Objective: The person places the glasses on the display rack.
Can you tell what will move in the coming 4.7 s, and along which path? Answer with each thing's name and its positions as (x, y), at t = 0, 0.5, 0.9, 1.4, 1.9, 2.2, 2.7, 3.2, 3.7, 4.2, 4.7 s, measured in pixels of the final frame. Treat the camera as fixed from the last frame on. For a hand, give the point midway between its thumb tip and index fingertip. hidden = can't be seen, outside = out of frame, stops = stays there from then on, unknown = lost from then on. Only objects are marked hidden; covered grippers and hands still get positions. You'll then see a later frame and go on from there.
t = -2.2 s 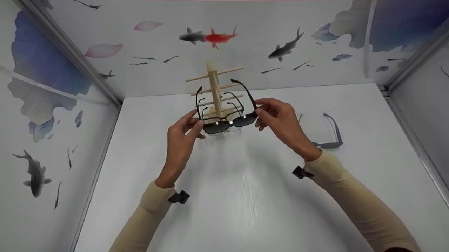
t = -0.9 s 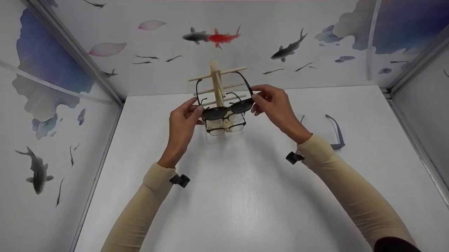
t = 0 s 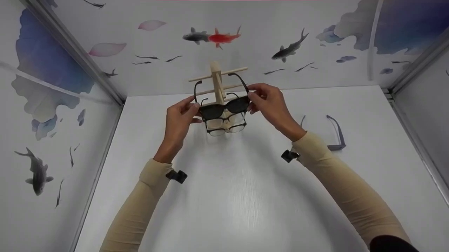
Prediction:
left hand: (201, 101) (201, 100) (200, 100) (196, 109) (206, 122) (219, 129) (240, 136) (256, 139) (268, 141) (281, 142) (294, 145)
right hand: (250, 93) (248, 93) (249, 93) (264, 99) (283, 109) (292, 117) (310, 126) (333, 134) (355, 142) (361, 150) (355, 155)

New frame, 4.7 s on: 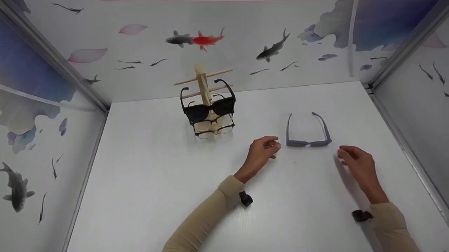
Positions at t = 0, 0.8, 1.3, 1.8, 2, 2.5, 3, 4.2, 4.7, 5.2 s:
blue-gray framed sunglasses: (309, 143) (310, 142) (310, 142) (303, 145) (301, 145) (295, 146) (288, 143) (280, 138) (276, 134) (271, 131)
left hand: (282, 143) (287, 140) (289, 138) (283, 139) (281, 138) (275, 136) (270, 134) (256, 124) (251, 121) (244, 118)
right hand: (341, 149) (335, 139) (332, 138) (326, 141) (324, 141) (317, 139) (313, 136) (306, 127) (302, 123) (298, 118)

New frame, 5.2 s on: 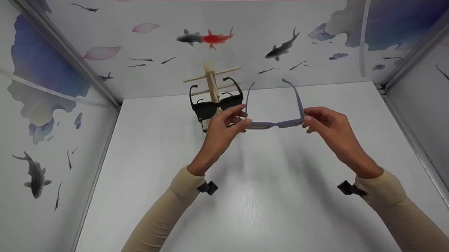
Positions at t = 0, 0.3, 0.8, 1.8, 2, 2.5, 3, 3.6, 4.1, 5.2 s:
blue-gray framed sunglasses: (275, 125) (270, 121) (259, 115) (233, 106) (226, 104) (218, 100) (215, 93) stops
left hand: (251, 115) (246, 112) (233, 107) (205, 102) (200, 101) (193, 97) (190, 92) (192, 88) (193, 89) unknown
right hand: (306, 117) (301, 113) (289, 106) (262, 93) (256, 91) (247, 86) (242, 81) stops

